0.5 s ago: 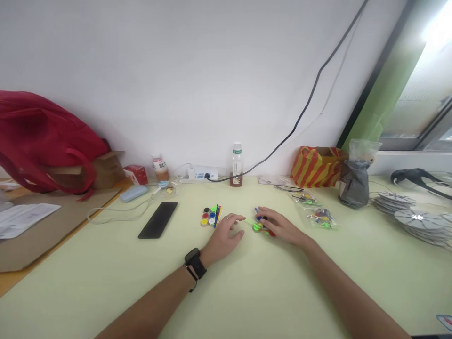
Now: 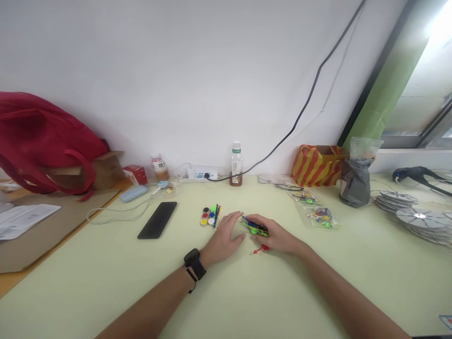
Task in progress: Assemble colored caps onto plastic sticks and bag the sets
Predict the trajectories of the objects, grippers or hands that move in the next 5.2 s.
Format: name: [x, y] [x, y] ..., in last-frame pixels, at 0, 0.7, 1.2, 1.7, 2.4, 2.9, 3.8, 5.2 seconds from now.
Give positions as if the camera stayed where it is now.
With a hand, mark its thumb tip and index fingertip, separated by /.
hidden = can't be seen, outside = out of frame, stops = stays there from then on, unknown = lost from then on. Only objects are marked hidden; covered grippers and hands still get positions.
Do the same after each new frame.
green capped plastic stick: [254, 230] [247, 230] [245, 228] stops
blue capped plastic stick: [251, 223] [249, 225] [239, 229] [239, 228] [239, 228] [240, 228] [236, 225] [236, 225]
red capped plastic stick: [265, 248] [253, 232] stops
yellow capped plastic stick: [262, 233] [258, 229] [259, 231] [258, 229] [255, 225] [256, 226] [262, 226] [262, 226]
white capped plastic stick: hidden [269, 250] [267, 240] [263, 235] [268, 225] [270, 225] [270, 228] [270, 228]
left hand: [242, 235]/[246, 215] [243, 228]/[248, 226] [246, 233]/[252, 225] [245, 232]/[250, 220] [244, 230]/[251, 225] [245, 234]/[251, 222] [248, 228]/[250, 215] [243, 193]/[241, 195]
right hand: [252, 239]/[244, 219] [252, 238]/[250, 221] [265, 246]/[256, 219] [254, 240]/[251, 223] [261, 233]/[257, 222] [266, 231]/[261, 221] [266, 215]/[263, 211] [256, 187]/[253, 177]

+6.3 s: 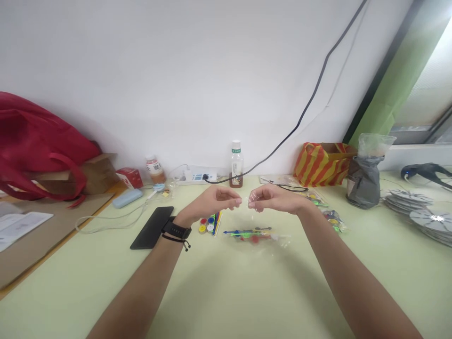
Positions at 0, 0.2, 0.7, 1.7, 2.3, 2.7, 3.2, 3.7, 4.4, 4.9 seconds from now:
small clear plastic bag: [251, 221] [249, 215] [241, 199] [237, 190] [238, 191] [240, 190] [242, 196] [241, 196] [246, 197] [250, 198]
left hand: [241, 201]/[242, 202] [243, 208]/[240, 209] [226, 189]/[226, 191] [222, 178]/[223, 178] [226, 185]/[224, 181] [227, 183]/[229, 185] [237, 186]/[242, 188] [237, 185]/[243, 185] [259, 220]/[259, 178] [243, 212]/[255, 187]
right hand: [251, 210]/[255, 211] [249, 202]/[253, 203] [260, 208]/[250, 195] [260, 170]/[253, 185] [258, 182]/[254, 181] [263, 185]/[251, 183] [274, 190]/[239, 189] [282, 185]/[240, 185] [262, 169]/[233, 192] [246, 179]/[236, 195]

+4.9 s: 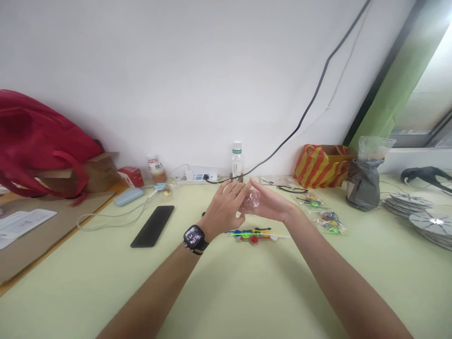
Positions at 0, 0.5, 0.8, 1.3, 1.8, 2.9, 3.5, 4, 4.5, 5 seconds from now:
green capped plastic stick: [246, 235] [246, 235] [246, 235] [246, 235] [246, 235] [246, 235] [246, 235] [245, 220] [251, 188] [234, 211]
blue capped plastic stick: [237, 232] [237, 232] [233, 234] [241, 213] [256, 200] [248, 206] [223, 220] [219, 218] [221, 219] [228, 219]
small clear plastic bag: [251, 199] [215, 185] [215, 188] [222, 196] [230, 201] [232, 212] [225, 219] [221, 218] [223, 219] [228, 218]
left hand: [244, 212]/[256, 187] [224, 199]/[219, 173] [223, 198]/[223, 179] [224, 203]/[228, 185] [225, 208]/[231, 191] [237, 215]/[250, 203] [234, 212]/[245, 203] [232, 208]/[244, 201] [234, 210]/[245, 202] [238, 214]/[250, 205]
right hand: [248, 179]/[237, 195] [247, 204]/[247, 208] [238, 237]/[237, 239] [241, 211]/[241, 212] [258, 200]/[256, 202] [253, 195]/[254, 196] [256, 221]/[247, 221] [257, 213]/[254, 215] [267, 184]/[268, 183] [245, 201]/[244, 204]

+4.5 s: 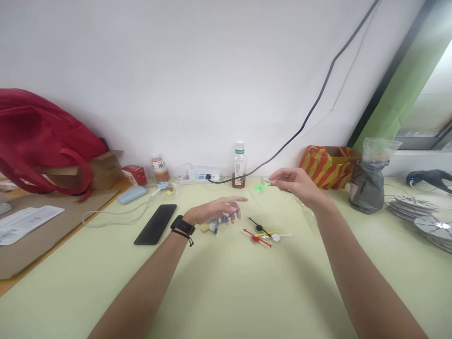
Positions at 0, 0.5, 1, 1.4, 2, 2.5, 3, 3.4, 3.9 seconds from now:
green capped plastic stick: [260, 187] [241, 209] [237, 218] [240, 216] [235, 201] [239, 205] [243, 208] [244, 208] [250, 214]
blue capped plastic stick: [225, 218] [231, 219] [230, 221] [231, 222] [227, 204] [231, 206] [235, 209] [237, 211] hidden
black capped plastic stick: [259, 228] [259, 228] [259, 228] [259, 228] [259, 228] [259, 228] [261, 226] [273, 204] [257, 180]
small clear plastic bag: [226, 218] [231, 218] [232, 218] [234, 217] [233, 200] [236, 202] [238, 206] [240, 207] [243, 211]
left hand: [237, 210]/[248, 202] [241, 214]/[253, 205] [240, 214]/[253, 205] [236, 192]/[251, 202] [233, 192]/[236, 198] [248, 216]/[242, 195] [245, 214]/[241, 203] [248, 218]/[245, 208] [251, 222]/[247, 212]
right hand: [271, 184]/[271, 183] [248, 201]/[247, 203] [244, 201]/[245, 206] [258, 200]/[255, 200] [260, 199]/[256, 192] [256, 222]/[252, 217] [259, 227]/[249, 216] [271, 200]/[266, 198] [264, 174]/[267, 174]

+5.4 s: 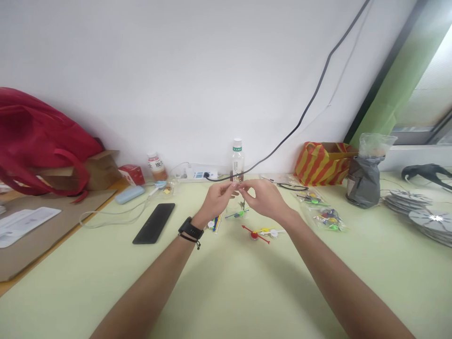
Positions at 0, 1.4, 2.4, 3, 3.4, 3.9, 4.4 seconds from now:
green capped plastic stick: [242, 214] [243, 198] [243, 198] [248, 208] [247, 208] [246, 204] [240, 193]
blue capped plastic stick: [236, 215] [237, 200] [237, 200] [241, 207] [240, 207] [240, 204] [233, 195]
black capped plastic stick: [242, 203] [245, 183] [238, 195] [240, 204] [239, 205] [240, 202] [232, 192]
small clear plastic bag: [238, 202] [241, 195] [242, 192] [244, 203] [244, 205] [243, 201] [241, 197]
left hand: [239, 185]/[245, 186] [230, 179]/[226, 164] [249, 208]/[246, 188] [254, 217]/[246, 210] [254, 217]/[250, 208] [252, 210]/[249, 204] [244, 199]/[241, 191]
right hand: [244, 190]/[240, 192] [256, 184]/[253, 187] [252, 179]/[251, 181] [244, 198]/[246, 206] [245, 200]/[252, 208] [248, 189]/[251, 197] [248, 199]/[254, 201]

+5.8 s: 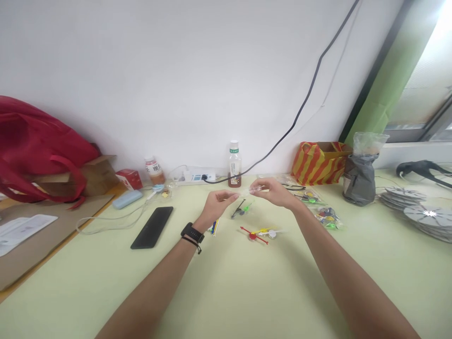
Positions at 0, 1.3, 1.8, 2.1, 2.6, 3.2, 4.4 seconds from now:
left hand: [240, 197]/[240, 195] [235, 186]/[235, 185] [228, 190]/[230, 183] [223, 197]/[225, 194] [227, 198]/[223, 208] [234, 193]/[237, 194] [232, 186]/[239, 186]
right hand: [251, 192]/[250, 192] [242, 191]/[240, 191] [245, 196]/[238, 192] [249, 205]/[246, 203] [251, 207]/[248, 209] [251, 195]/[246, 192] [250, 191]/[245, 190]

